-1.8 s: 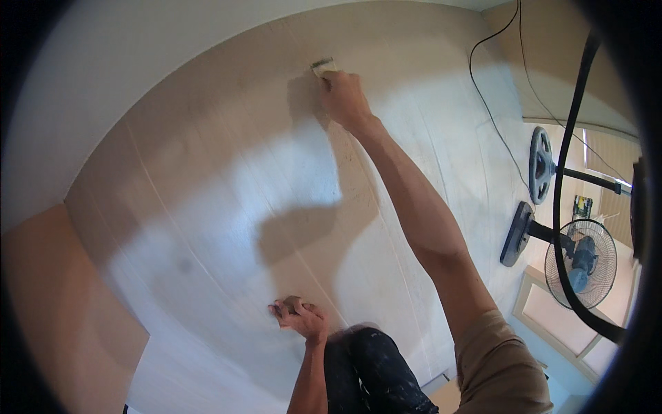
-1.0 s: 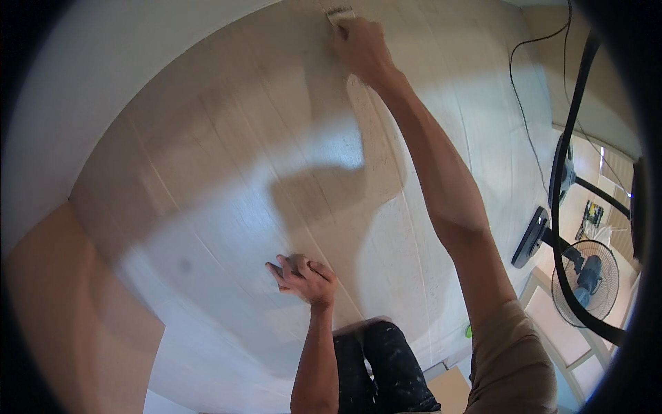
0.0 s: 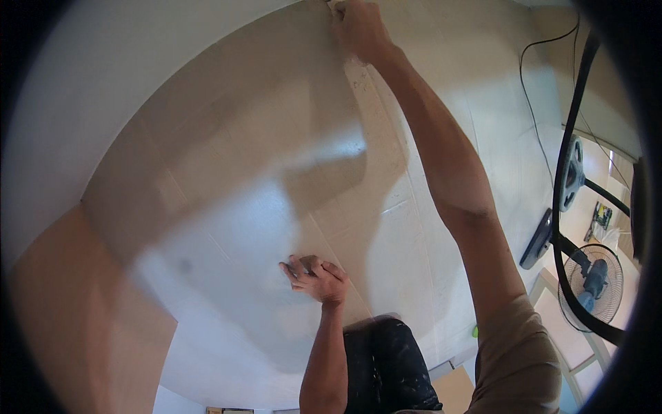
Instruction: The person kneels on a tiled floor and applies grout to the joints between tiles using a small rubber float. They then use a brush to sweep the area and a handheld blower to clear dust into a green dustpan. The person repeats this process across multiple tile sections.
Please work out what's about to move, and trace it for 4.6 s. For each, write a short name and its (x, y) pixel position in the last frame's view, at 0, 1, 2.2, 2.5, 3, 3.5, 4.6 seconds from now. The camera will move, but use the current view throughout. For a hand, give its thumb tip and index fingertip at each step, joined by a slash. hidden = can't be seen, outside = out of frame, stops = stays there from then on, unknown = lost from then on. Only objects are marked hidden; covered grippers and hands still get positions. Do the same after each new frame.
cream-handled scraper: (336, 5) (429, 212) (356, 227) (364, 231) (414, 218) (417, 214) (392, 228)
small dark metal tool: (307, 267) (299, 271) (246, 185) (251, 188) (291, 186) (301, 179) (302, 155)
left hand: (323, 265)/(317, 259) (318, 265)/(311, 259) (249, 182)/(239, 168) (259, 186)/(250, 170) (296, 184)/(291, 170) (306, 180)/(300, 165) (307, 159)/(305, 145)
right hand: (338, 20)/(341, 22) (420, 226)/(425, 227) (344, 244)/(357, 228) (364, 237)/(371, 227) (415, 226)/(413, 219) (415, 224)/(412, 220) (390, 232)/(400, 221)

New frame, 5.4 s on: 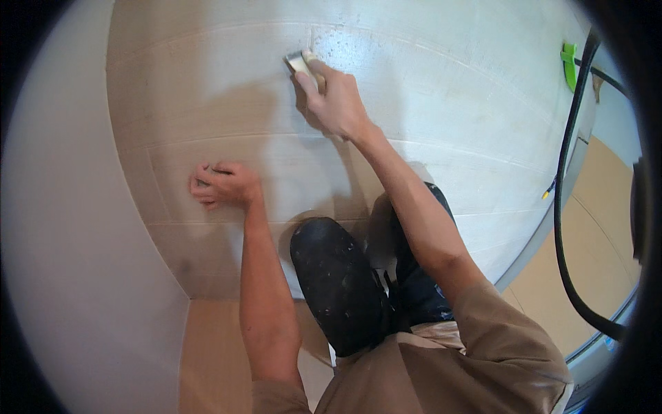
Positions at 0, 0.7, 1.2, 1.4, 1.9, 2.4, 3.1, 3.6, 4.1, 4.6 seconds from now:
cream-handled scraper: (300, 67) (303, 147) (311, 151) (309, 151) (321, 139) (316, 88) (329, 84) (330, 117) (321, 116) (350, 130)
right hand: (299, 69)/(306, 61) (306, 159)/(313, 135) (311, 167)/(320, 141) (310, 168)/(319, 141) (318, 158)/(325, 133) (327, 108)/(320, 91) (341, 96)/(347, 70) (337, 129)/(337, 100) (331, 120)/(329, 95) (361, 150)/(355, 129)

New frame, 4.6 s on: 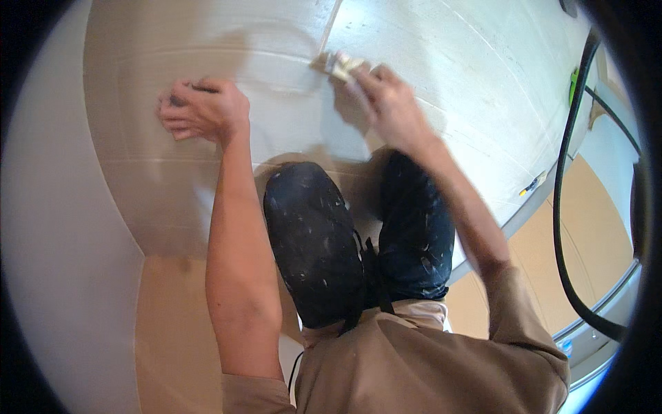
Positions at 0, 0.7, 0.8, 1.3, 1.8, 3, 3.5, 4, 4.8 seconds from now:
cream-handled scraper: (342, 67) (312, 80) (310, 75) (311, 74) (321, 29) (328, 72) (331, 64) (305, 79) (323, 81)
right hand: (351, 89)/(348, 68) (309, 98)/(319, 80) (309, 95)/(321, 73) (310, 95)/(323, 72) (316, 57)/(328, 39) (323, 79)/(328, 68) (326, 68)/(329, 64) (293, 87)/(313, 67) (315, 91)/(330, 74)

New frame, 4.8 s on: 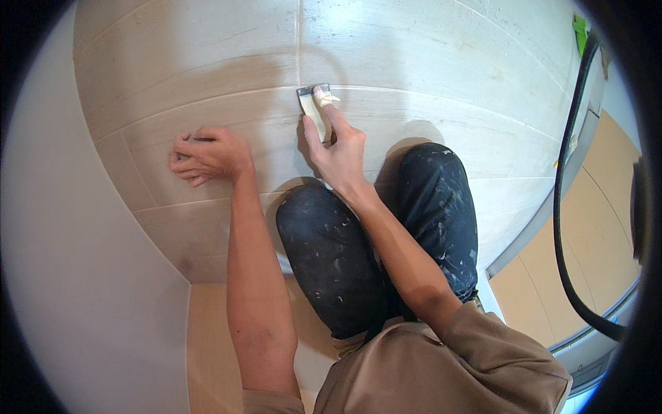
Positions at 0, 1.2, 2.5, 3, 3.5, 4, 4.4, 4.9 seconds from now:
cream-handled scraper: (313, 108) (313, 104) (290, 22) outside outside (407, 79) (457, 107) (475, 153)
left hand: (199, 133)/(185, 138) (200, 133)/(187, 136) (202, 134)/(188, 137) (202, 138)/(189, 141) (211, 135)/(198, 138) (208, 138)/(195, 141) (199, 124)/(190, 128) (220, 98)/(204, 103)
right hand: (308, 119)/(319, 98) (303, 113)/(321, 87) (285, 48)/(297, 37) (281, 14)/(290, 19) (284, 8)/outside (406, 102)/(414, 77) (462, 126)/(467, 118) (490, 158)/(491, 157)

